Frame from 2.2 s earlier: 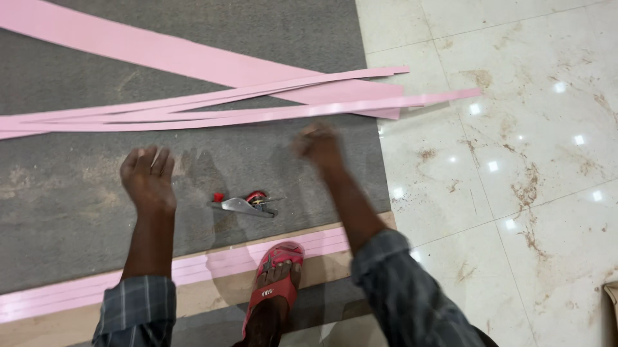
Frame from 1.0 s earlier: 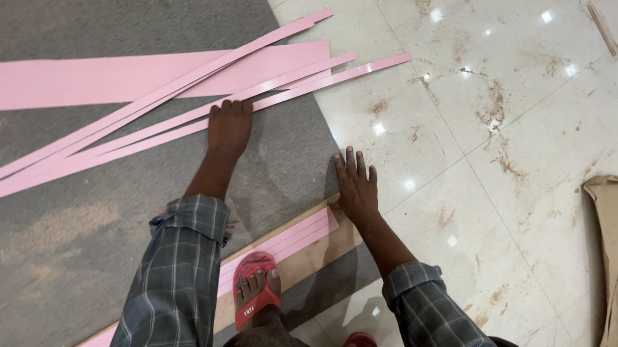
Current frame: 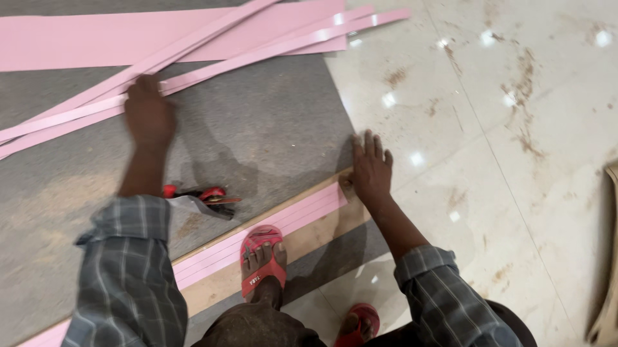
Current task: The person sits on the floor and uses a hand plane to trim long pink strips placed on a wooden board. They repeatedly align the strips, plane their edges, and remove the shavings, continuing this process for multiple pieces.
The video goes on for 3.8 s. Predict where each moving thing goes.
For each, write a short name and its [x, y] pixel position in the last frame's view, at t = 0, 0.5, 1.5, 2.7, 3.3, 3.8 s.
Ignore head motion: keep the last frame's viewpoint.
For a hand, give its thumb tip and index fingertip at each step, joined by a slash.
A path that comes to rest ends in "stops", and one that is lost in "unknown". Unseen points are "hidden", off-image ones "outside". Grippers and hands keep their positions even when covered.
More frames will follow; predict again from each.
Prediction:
long narrow pink strip: [111, 102] [8, 143] outside outside outside [44, 57]
left hand: [172, 103]/[155, 79] [164, 103]/[127, 90] [242, 83]/[239, 72] [323, 52]/[318, 47] outside [68, 44]/[70, 40]
right hand: [349, 179]/[358, 136] [347, 162]/[358, 135] [354, 156]/[369, 116] [351, 158]/[371, 104] [358, 162]/[373, 113] [358, 165]/[361, 127]

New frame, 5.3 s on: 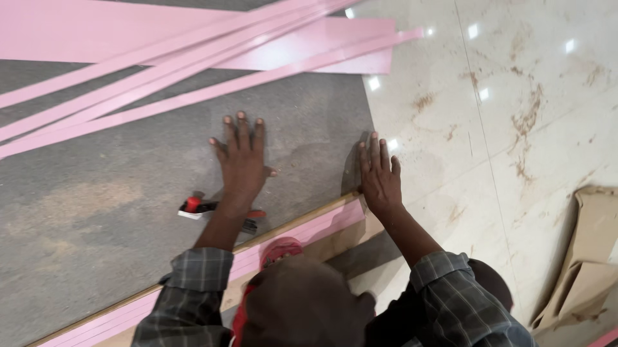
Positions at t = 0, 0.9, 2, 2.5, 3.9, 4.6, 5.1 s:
metal hand plane with red knob: [210, 211] [210, 211] [210, 211] [210, 211] [210, 211] [210, 211] [202, 196]
set of aligned pink strips: [101, 326] [101, 326] [101, 326] [101, 326] [155, 310] [232, 257] [241, 250]
left hand: [277, 173]/[258, 121] [273, 169]/[259, 121] [246, 282]/[223, 295] [299, 201]/[279, 218] [302, 208]/[282, 216] [309, 198]/[291, 211] [311, 195]/[294, 206]
right hand: [366, 179]/[364, 143] [322, 171]/[308, 147] [314, 169]/[290, 143] [329, 145]/[288, 132] [300, 181]/[302, 174] [311, 177]/[313, 170] [205, 198]/[172, 171]

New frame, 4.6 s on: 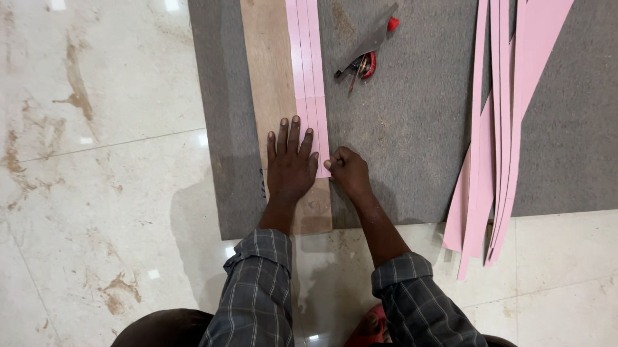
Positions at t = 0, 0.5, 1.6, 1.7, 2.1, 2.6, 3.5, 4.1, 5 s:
metal hand plane with red knob: [368, 47] [369, 46] [345, 112] [342, 115] [340, 111] [340, 89] [342, 152] [345, 182] [340, 112]
set of aligned pink strips: [304, 43] [308, 87] stops
left hand: [315, 154]/[309, 130] [319, 157]/[312, 134] [317, 153]/[312, 132] [319, 152]/[313, 131] [319, 178]/[312, 126] [320, 177]/[318, 122] [316, 153]/[318, 123] [318, 148]/[318, 122] [319, 173]/[319, 118]
right hand: [326, 163]/[332, 167] [358, 47]/[397, 30] [349, 152]/[356, 168] [354, 151]/[360, 164] [337, 118]/[344, 96] [342, 88]/[340, 71] [345, 153]/[342, 132] [348, 175]/[347, 159] [341, 110]/[341, 91]

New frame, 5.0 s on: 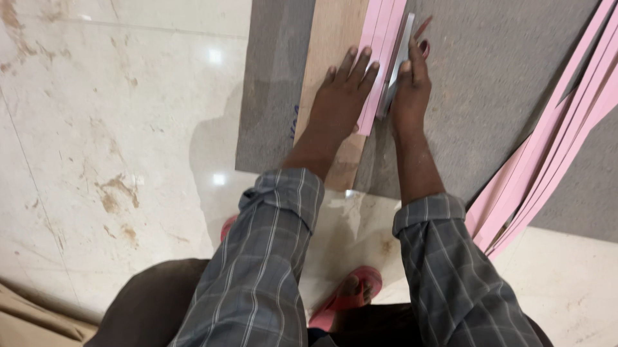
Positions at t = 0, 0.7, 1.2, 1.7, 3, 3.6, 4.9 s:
metal hand plane with red knob: [401, 64] [401, 52] [377, 138] [378, 146] [386, 119] [380, 132] [394, 87]
right hand: [404, 60]/[411, 37] [406, 49]/[413, 25] [382, 137]/[386, 118] [384, 139]/[389, 116] [389, 125]/[396, 102] [388, 125]/[394, 102] [397, 89]/[406, 68]

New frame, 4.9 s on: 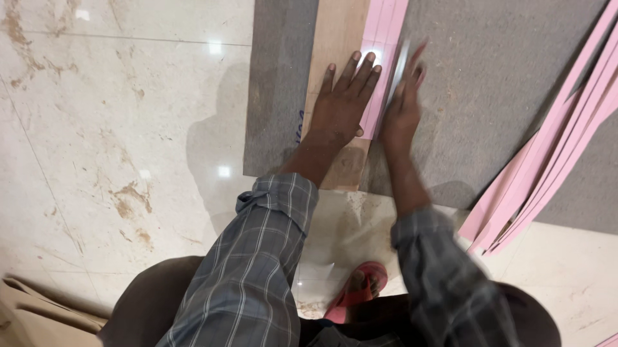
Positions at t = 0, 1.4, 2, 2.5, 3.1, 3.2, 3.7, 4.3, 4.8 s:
metal hand plane with red knob: [398, 84] [368, 171] [433, 111] [406, 123] [385, 119] [381, 139] outside [404, 67] [379, 142]
left hand: [359, 135]/[377, 68] [356, 129]/[378, 60] [353, 127]/[376, 52] [353, 128]/[376, 52] [357, 130]/[376, 43] [358, 132]/[378, 44] [366, 106]/[384, 44] [365, 132]/[380, 54] [359, 137]/[377, 53]
right hand: [401, 86]/[409, 63] [368, 171]/[386, 153] [437, 116]/[449, 126] [393, 153]/[415, 151] [395, 105]/[397, 89] [392, 115]/[396, 99] outside [417, 45]/[418, 32] [394, 112]/[395, 101]

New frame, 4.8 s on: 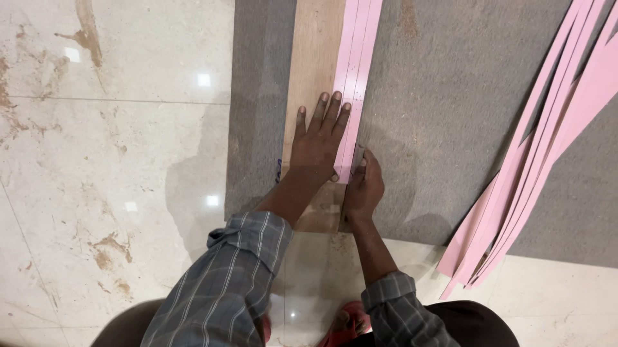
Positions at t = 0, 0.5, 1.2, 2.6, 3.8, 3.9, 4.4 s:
metal hand plane with red knob: [354, 183] [372, 65] [368, 155] [372, 155] [353, 186] [360, 172] [379, 104]
set of aligned pink strips: [358, 39] [358, 39] [345, 37] [342, 83] [358, 53] stops
left hand: [335, 179]/[346, 105] [332, 179]/[345, 99] [344, 133]/[333, 83] [345, 140]/[353, 111] [342, 121]/[344, 97] [341, 125]/[345, 101] [346, 133]/[348, 108]
right hand: [366, 156]/[367, 145] [390, 34]/[387, 41] [381, 137]/[386, 121] [387, 138]/[390, 121] [363, 166]/[365, 154] [368, 148]/[370, 136] [385, 81]/[386, 73]

